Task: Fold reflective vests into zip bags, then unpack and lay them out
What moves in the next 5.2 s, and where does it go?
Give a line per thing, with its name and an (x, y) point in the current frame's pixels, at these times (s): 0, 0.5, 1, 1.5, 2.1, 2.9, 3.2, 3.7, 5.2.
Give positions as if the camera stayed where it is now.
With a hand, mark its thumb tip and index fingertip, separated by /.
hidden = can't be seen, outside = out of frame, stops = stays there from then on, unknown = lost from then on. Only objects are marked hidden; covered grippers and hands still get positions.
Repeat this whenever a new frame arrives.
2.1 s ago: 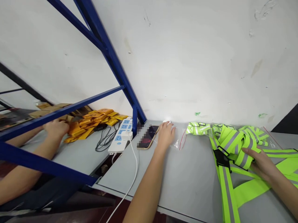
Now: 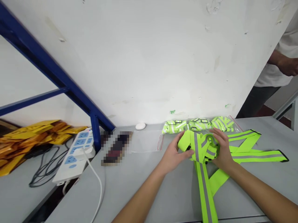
neon green reflective strap vest: (198, 146) (197, 146) (207, 147) (204, 155) (211, 148) (205, 158) (206, 156) (203, 145) (237, 141)
left hand: (194, 150)/(187, 132) (185, 149)/(184, 141) (195, 158)/(198, 143) (195, 154)/(191, 137) (183, 149)/(185, 146) (192, 176)/(199, 150) (198, 164)/(198, 159) (186, 136)/(194, 136) (190, 115)/(196, 116)
right hand: (204, 149)/(212, 136) (211, 142)/(203, 135) (203, 152)/(200, 149) unknown

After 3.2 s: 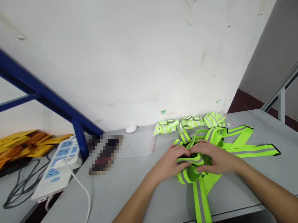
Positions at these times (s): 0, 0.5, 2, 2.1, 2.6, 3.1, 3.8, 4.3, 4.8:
neon green reflective strap vest: (198, 155) (193, 144) (227, 137) (214, 154) (213, 160) (211, 157) (212, 160) (213, 162) (209, 158)
left hand: (190, 164)/(190, 159) (175, 136)/(184, 136) (181, 114)/(187, 114) (180, 116)/(183, 118) (185, 151)/(193, 144) (203, 186)/(205, 169) (198, 176)/(202, 160) (192, 174)/(202, 163) (186, 157)/(199, 159)
right hand: (197, 170)/(190, 154) (216, 153)/(211, 137) (297, 140)/outside (252, 208)/(249, 209) (207, 212)/(201, 211) (250, 166)/(244, 145) (276, 152)/(273, 145) (274, 139)/(275, 133) (271, 134)/(273, 134)

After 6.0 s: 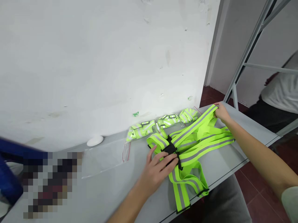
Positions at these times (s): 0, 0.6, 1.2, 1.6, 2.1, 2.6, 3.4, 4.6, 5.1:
neon green reflective strap vest: (186, 150) (191, 151) (193, 147) (193, 144) (194, 139) (193, 144) (191, 146) (193, 146) (194, 147)
left hand: (170, 163)/(179, 161) (160, 158)/(158, 163) (153, 134)/(160, 129) (159, 120)/(161, 109) (159, 100)/(157, 102) (173, 145)/(169, 144) (184, 172)/(182, 164) (175, 188)/(179, 185) (177, 167)/(177, 158)
right hand: (214, 111)/(212, 106) (206, 135)/(203, 126) (200, 170)/(194, 159) (207, 188)/(202, 173) (203, 170)/(201, 168) (186, 180)/(185, 177) (187, 167)/(183, 170) (169, 143)/(167, 140) (180, 179)/(182, 170)

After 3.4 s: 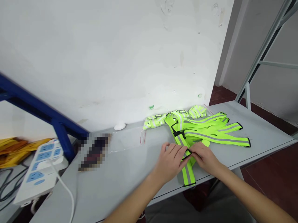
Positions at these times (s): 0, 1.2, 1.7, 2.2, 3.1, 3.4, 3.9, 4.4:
left hand: (188, 156)/(187, 148) (180, 166)/(183, 165) (183, 150)/(183, 143) (180, 153)/(180, 147) (190, 174)/(197, 169) (187, 171)/(190, 156) (187, 148)/(184, 141) (185, 147)/(184, 133)
right hand: (191, 152)/(187, 154) (177, 133)/(176, 130) (184, 159)/(187, 154) (185, 157)/(189, 156) (175, 140)/(174, 129) (199, 140)/(195, 126) (223, 132)/(215, 130) (234, 118)/(224, 113)

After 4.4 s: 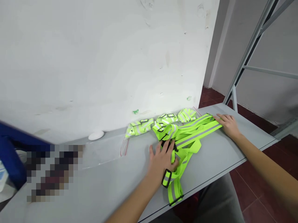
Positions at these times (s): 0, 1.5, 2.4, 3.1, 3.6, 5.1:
left hand: (174, 156)/(174, 141) (173, 150)/(171, 141) (171, 157)/(173, 142) (156, 138)/(160, 129) (148, 120)/(156, 116) unknown
right hand: (223, 122)/(214, 117) (211, 141)/(204, 138) (212, 112)/(208, 108) (164, 173)/(163, 165) (180, 168)/(186, 173) (185, 174)/(184, 168)

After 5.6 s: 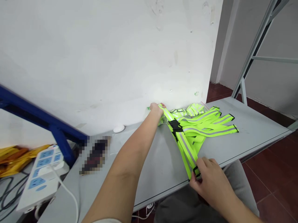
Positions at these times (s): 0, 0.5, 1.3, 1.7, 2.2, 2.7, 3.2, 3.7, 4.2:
neon green reflective strap vest: (191, 131) (192, 134) (195, 132) (196, 132) (194, 137) (194, 135) (196, 135) stops
right hand: (198, 170)/(199, 171) (190, 172)/(189, 171) (188, 174)/(190, 169) (218, 126)/(217, 121) (222, 108)/(215, 107) (217, 110)/(212, 108) (220, 109)/(217, 105) (225, 135)/(225, 128) (229, 115)/(235, 118)

